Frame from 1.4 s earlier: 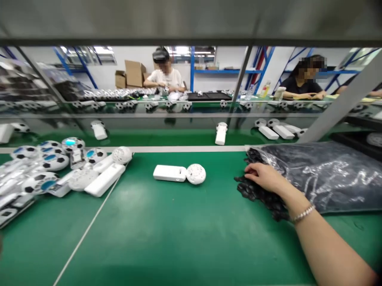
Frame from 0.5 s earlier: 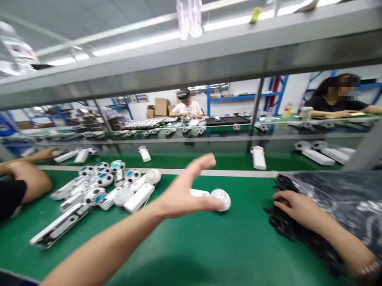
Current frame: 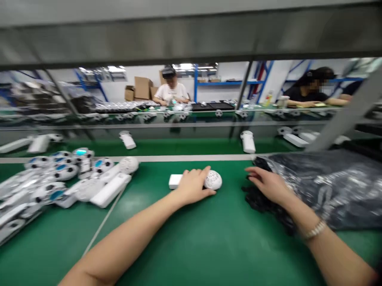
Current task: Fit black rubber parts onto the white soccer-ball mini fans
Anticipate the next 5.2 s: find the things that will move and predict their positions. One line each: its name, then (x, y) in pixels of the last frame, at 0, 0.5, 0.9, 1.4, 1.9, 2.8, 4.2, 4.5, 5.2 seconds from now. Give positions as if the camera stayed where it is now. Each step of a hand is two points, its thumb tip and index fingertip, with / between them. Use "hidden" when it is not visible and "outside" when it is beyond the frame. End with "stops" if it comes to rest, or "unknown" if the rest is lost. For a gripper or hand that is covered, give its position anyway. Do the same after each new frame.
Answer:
white soccer-ball mini fan: (198, 180) (210, 182) (210, 183) (212, 184) (206, 177) (208, 176) (211, 176) (211, 175) (210, 178)
black rubber pentagon piece: hidden (226, 185) (220, 189) (221, 190) (211, 184) (212, 183) (211, 184) (211, 183) (212, 186)
left hand: (216, 193)/(211, 168) (222, 194)/(219, 172) (224, 193)/(223, 172) (223, 192)/(222, 173) (205, 180)/(218, 170) (207, 181)/(218, 171) (225, 192)/(221, 173) (225, 191)/(221, 173) (227, 196)/(223, 175)
right hand: (251, 178)/(245, 173) (229, 185)/(228, 185) (223, 190)/(225, 188) (232, 180)/(235, 177) (259, 178)/(261, 178) (240, 182)/(233, 179) (225, 187)/(229, 185) (226, 186)/(228, 184) (226, 188)/(223, 189)

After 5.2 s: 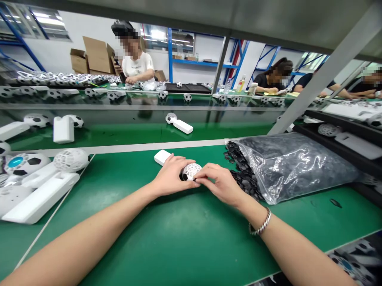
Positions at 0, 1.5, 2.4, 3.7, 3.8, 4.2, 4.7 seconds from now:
white soccer-ball mini fan: (182, 168) (185, 165) hidden hidden hidden (196, 169) (196, 172)
right hand: (198, 178)/(196, 179) (222, 170)/(217, 170) (196, 186)/(193, 186) (211, 168)/(214, 166) (210, 170)/(212, 169) (206, 173)/(201, 171) (200, 179)/(194, 182)

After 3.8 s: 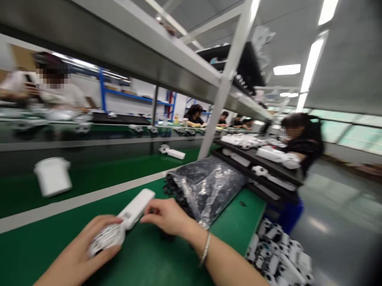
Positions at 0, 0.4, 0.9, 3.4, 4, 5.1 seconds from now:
white soccer-ball mini fan: hidden (121, 230) (122, 235) (35, 193) stops
right hand: (141, 223)/(145, 221) (134, 232)/(128, 232) (124, 248)/(113, 258) unknown

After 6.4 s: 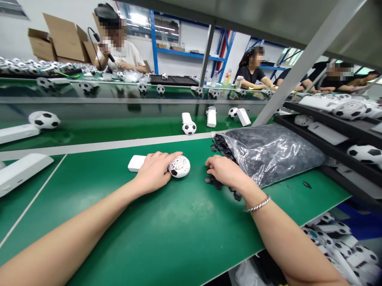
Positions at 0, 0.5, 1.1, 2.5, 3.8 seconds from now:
black rubber pentagon piece: hidden (196, 164) (193, 167) (185, 174) (184, 176)
left hand: (167, 170)/(182, 154) (168, 172)/(184, 157) (187, 177)/(184, 159) (188, 180)/(184, 163) (187, 181)/(185, 161)
right hand: (209, 171)/(207, 169) (197, 167)/(193, 163) (195, 166)/(193, 166) (187, 176)/(186, 165) (191, 165)/(191, 159)

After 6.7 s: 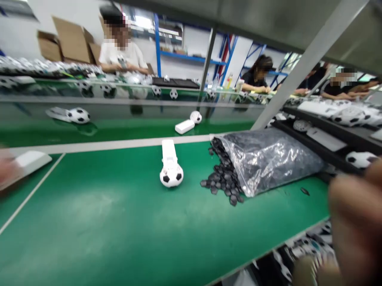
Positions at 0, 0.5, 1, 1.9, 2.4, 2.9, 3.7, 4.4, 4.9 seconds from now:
white soccer-ball mini fan: (170, 164) (170, 164) (170, 164) (174, 165) (177, 165) (176, 165) (178, 174) stops
black rubber pentagon piece: hidden hidden hidden (186, 165) (179, 180) (186, 189) (176, 178) (169, 178) (167, 180)

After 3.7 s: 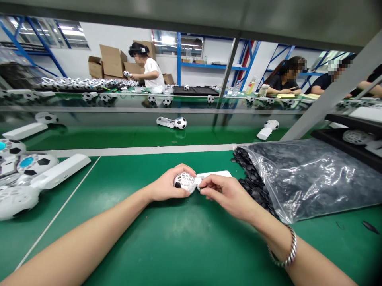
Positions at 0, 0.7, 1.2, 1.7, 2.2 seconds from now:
white soccer-ball mini fan: (197, 181) (197, 180) (199, 181) (198, 182) (146, 129)
black rubber pentagon piece: (199, 188) (193, 188) (190, 190) hidden hidden
left hand: (188, 193)/(195, 177) (188, 194)/(195, 174) (194, 196)/(198, 177) (192, 193)/(198, 180) (147, 134)/(139, 127)
right hand: (203, 191)/(200, 190) (203, 187)/(192, 189) (195, 190)/(191, 191) (193, 187)/(195, 183) (244, 178)/(245, 178)

